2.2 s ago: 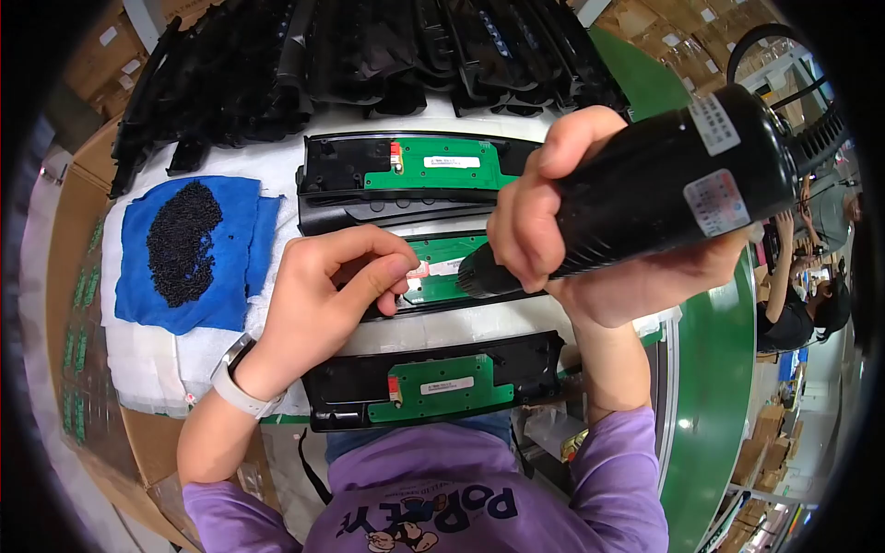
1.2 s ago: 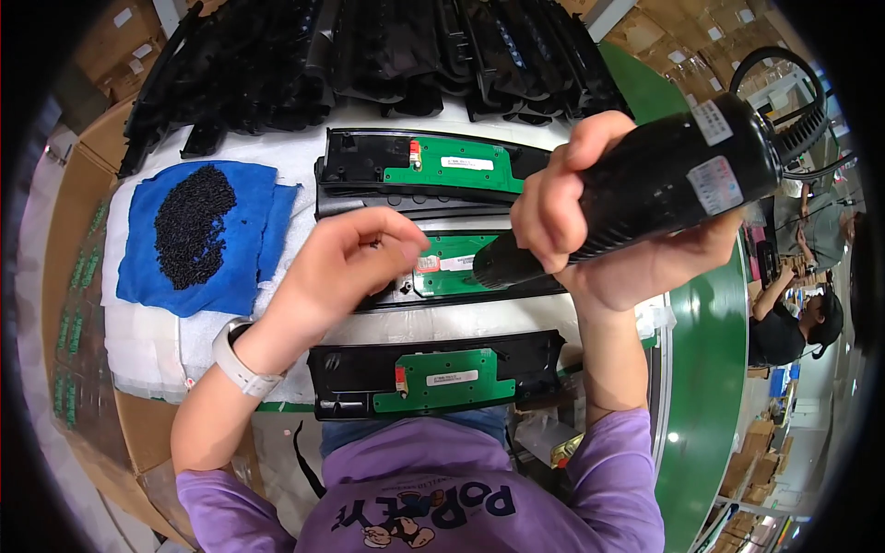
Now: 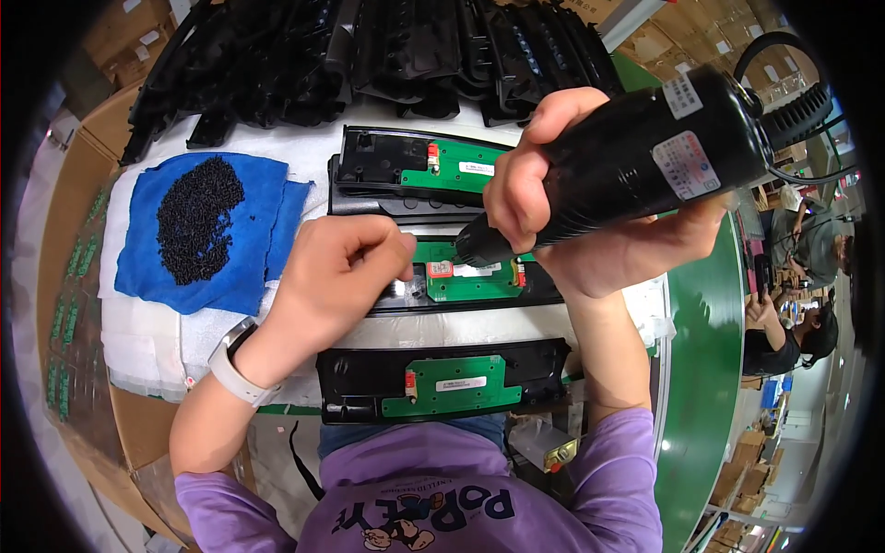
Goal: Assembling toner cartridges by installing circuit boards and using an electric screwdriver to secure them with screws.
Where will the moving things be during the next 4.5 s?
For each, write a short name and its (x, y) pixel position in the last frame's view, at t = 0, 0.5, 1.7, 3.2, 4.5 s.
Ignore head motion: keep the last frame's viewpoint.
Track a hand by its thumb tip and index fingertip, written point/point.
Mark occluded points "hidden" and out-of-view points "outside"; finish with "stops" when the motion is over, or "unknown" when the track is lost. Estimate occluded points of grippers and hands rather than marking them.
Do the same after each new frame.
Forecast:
black electric screwdriver: (629, 163) (612, 156) (636, 195) (676, 183) (593, 125)
left hand: (407, 243)/(391, 277) (416, 269)/(414, 265) (371, 208)/(361, 253) (429, 286)/(418, 276) (413, 272)/(417, 259)
right hand: (756, 197)/(533, 118) (737, 173)/(510, 123) (766, 218)/(539, 142) (793, 202)/(662, 97) (713, 137)/(502, 102)

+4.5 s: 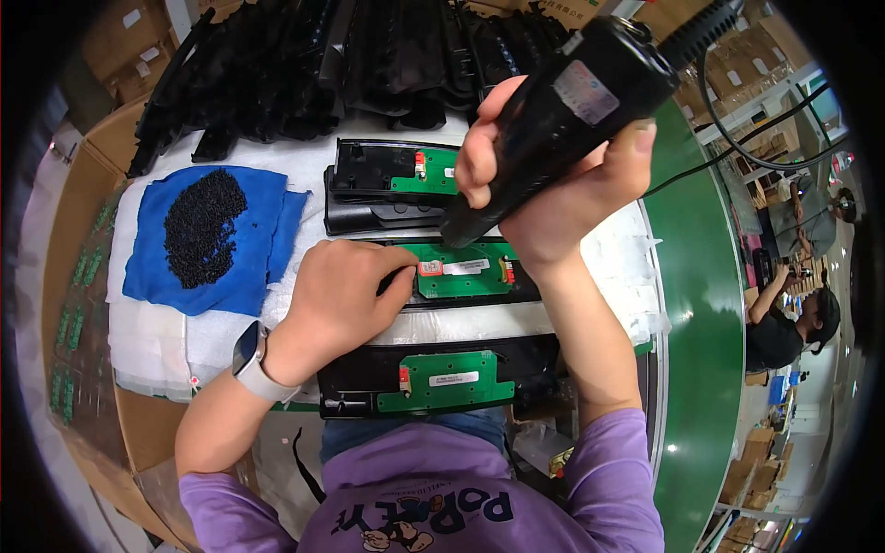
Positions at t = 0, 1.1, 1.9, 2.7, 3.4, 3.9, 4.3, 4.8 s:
black electric screwdriver: (560, 122) (674, 227) (665, 224) (709, 211) (659, 184) (650, 176) (682, 165) (554, 95)
left hand: (407, 272)/(411, 260) (414, 278)/(412, 269) (414, 280)/(410, 275) (456, 265)/(430, 273) (434, 258)/(423, 277) (433, 271)/(420, 279) (464, 288)/(446, 266) (336, 180)/(353, 221)
right hand: (675, 121)/(479, 108) (752, 249)/(632, 181) (756, 251)/(618, 192) (797, 240)/(705, 151) (740, 201)/(629, 147) (737, 195)/(614, 151) (778, 172)/(672, 101) (689, 69)/(448, 52)

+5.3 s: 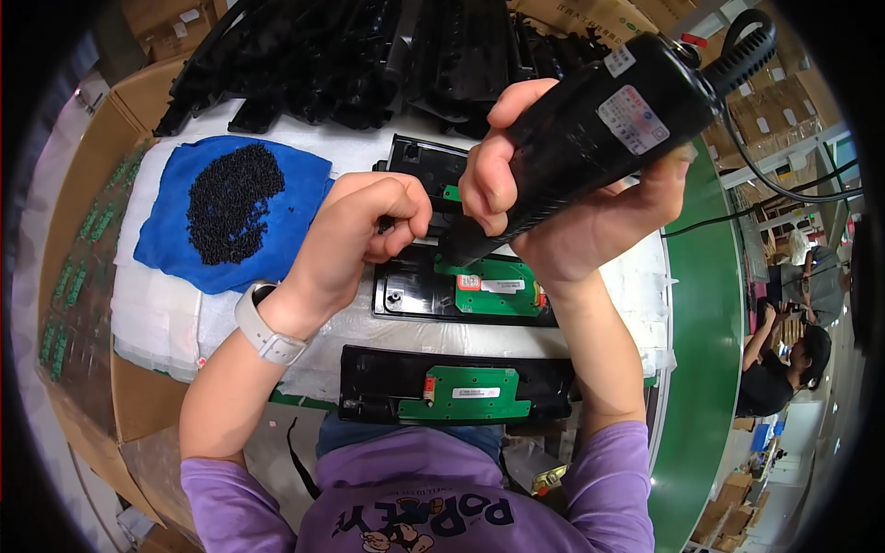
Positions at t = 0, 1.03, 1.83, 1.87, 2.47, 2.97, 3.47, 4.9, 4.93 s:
black electric screwdriver: (588, 138) (671, 160) (637, 296) stops
green circuit board: (498, 288) (498, 288) (498, 288) (493, 282) (570, 254) (724, 368) (718, 344) hidden hidden
black plastic housing with blue buttons: (473, 289) (473, 289) (473, 289) (473, 289) (485, 276) (496, 269) (489, 269) (515, 284) (515, 283)
left hand: (406, 204)/(414, 236) (460, 266)/(447, 266) (449, 304)/(436, 291) (445, 303)/(433, 292) (444, 301)/(432, 289) (440, 302)/(427, 285) (438, 299)/(425, 286) (473, 311)/(453, 304) (471, 312)/(451, 305)
right hand: (711, 146)/(497, 111) (780, 179)/(663, 89) (563, 303)/(581, 262) (543, 312)/(556, 268) (618, 279)/(623, 276) (731, 371)/(723, 365) (722, 353)/(717, 348) unknown

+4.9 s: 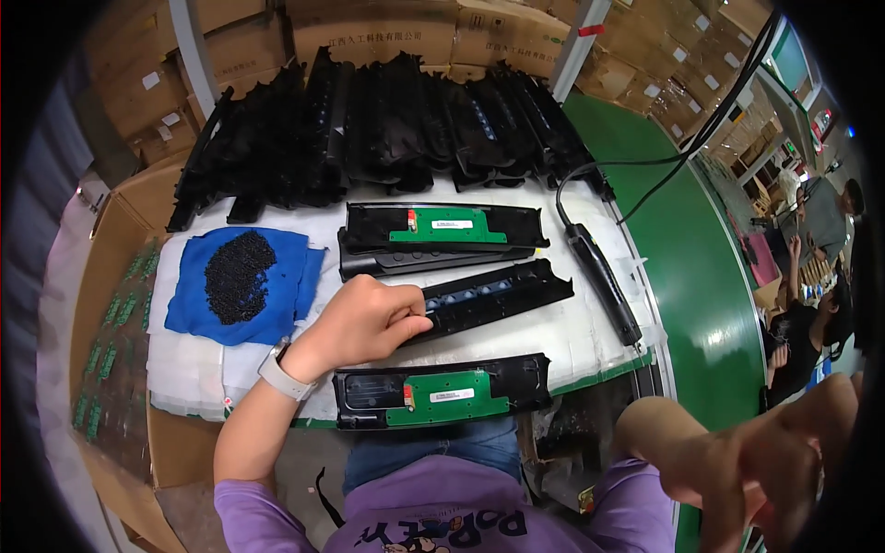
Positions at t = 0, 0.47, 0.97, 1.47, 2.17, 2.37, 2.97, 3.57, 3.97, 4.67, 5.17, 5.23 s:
black electric screwdriver: (603, 283) (603, 283) (603, 283) (603, 283) (603, 283) (593, 260) (598, 263) (604, 284) (604, 284) (601, 274) (614, 165) (599, 137)
black plastic housing with blue buttons: (470, 299) (458, 245) (391, 88) (391, 104) (391, 104) (391, 104) (391, 104) (381, 133) (385, 98) (372, 156) stops
black housing with green circuit board: (442, 391) (442, 391) (428, 390) (427, 370) (432, 330) stops
left hand: (428, 326)/(410, 323) (401, 282)/(385, 281) (368, 89)/(353, 92) (362, 75)/(344, 89) (298, 183)/(299, 166) (307, 191)/(320, 184) (336, 222)/(345, 218) (347, 220)/(352, 216) (349, 220)/(358, 220) (368, 226)/(376, 235) (375, 236)/(381, 232) (377, 241)/(381, 233)

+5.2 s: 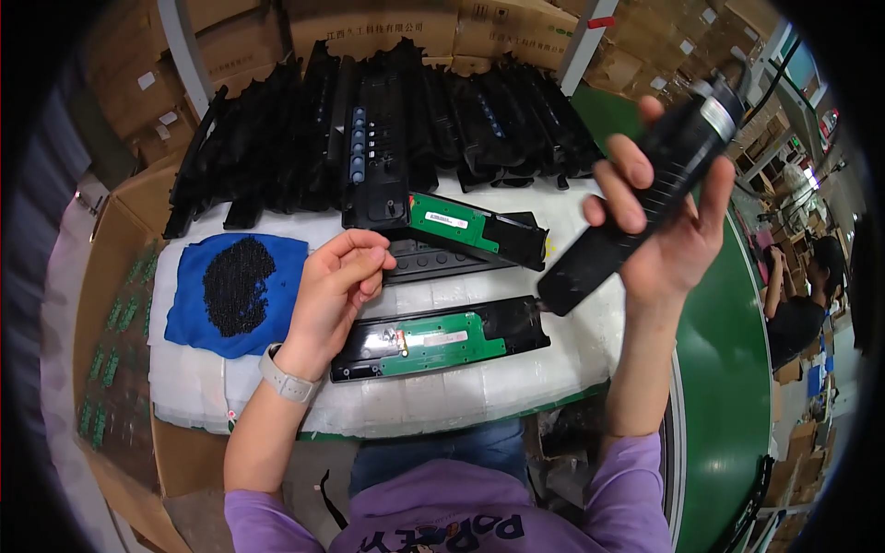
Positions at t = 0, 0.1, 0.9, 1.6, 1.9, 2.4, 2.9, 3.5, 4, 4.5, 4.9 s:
black electric screwdriver: (647, 194) (640, 170) (513, 202) (546, 230) (539, 227) (520, 225) (574, 259) (573, 272) (553, 251) (534, 283) (540, 292)
left hand: (379, 247)/(385, 242) (381, 253)/(385, 244) (406, 294)/(411, 281) (382, 271)/(400, 266) (394, 266)/(411, 280) (410, 282)/(416, 286) (428, 292)/(430, 304) (436, 314)/(439, 319) (389, 272)/(407, 270) (390, 268)/(411, 286) (420, 289)/(422, 286)
right hand: (734, 167)/(637, 91) (719, 145)/(607, 67) (686, 167)/(555, 102) (692, 218)/(549, 195) (663, 217)/(529, 198) (637, 206)/(501, 228) (730, 255)/(623, 159) (724, 287)/(628, 205) (692, 266)/(517, 233) (618, 320)/(483, 290) (664, 337)/(504, 289)

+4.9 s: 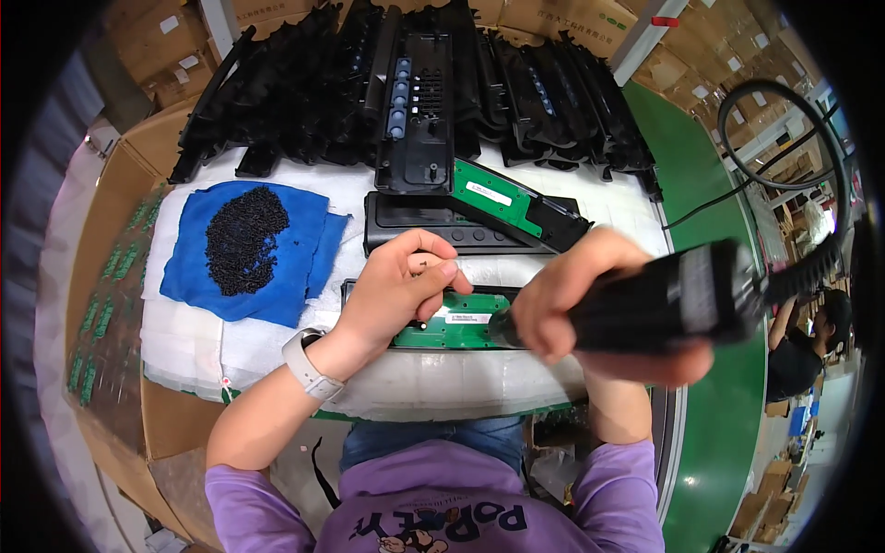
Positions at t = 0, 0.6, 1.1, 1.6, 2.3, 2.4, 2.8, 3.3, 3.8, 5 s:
black electric screwdriver: (636, 304) (656, 278) (651, 287) (649, 285) (645, 292) (646, 305) (611, 343) (608, 393) (648, 312) (641, 307)
left hand: (451, 262)/(453, 259) (470, 276)/(471, 286) (467, 290)/(468, 291) (480, 313)/(477, 324) (479, 295)/(483, 295) (428, 235)/(448, 262) (413, 235)/(429, 229) (450, 237)/(465, 264) (471, 266)/(472, 261) (469, 301)/(471, 304)
right hand: (734, 371)/(571, 284) (779, 315)/(730, 216) (776, 333)/(714, 232) (771, 314)/(701, 213) (777, 299)/(712, 225) (780, 328)/(698, 240) (683, 462)/(576, 344) (583, 392)/(572, 390) (778, 362)/(704, 265) (778, 383)/(727, 265)

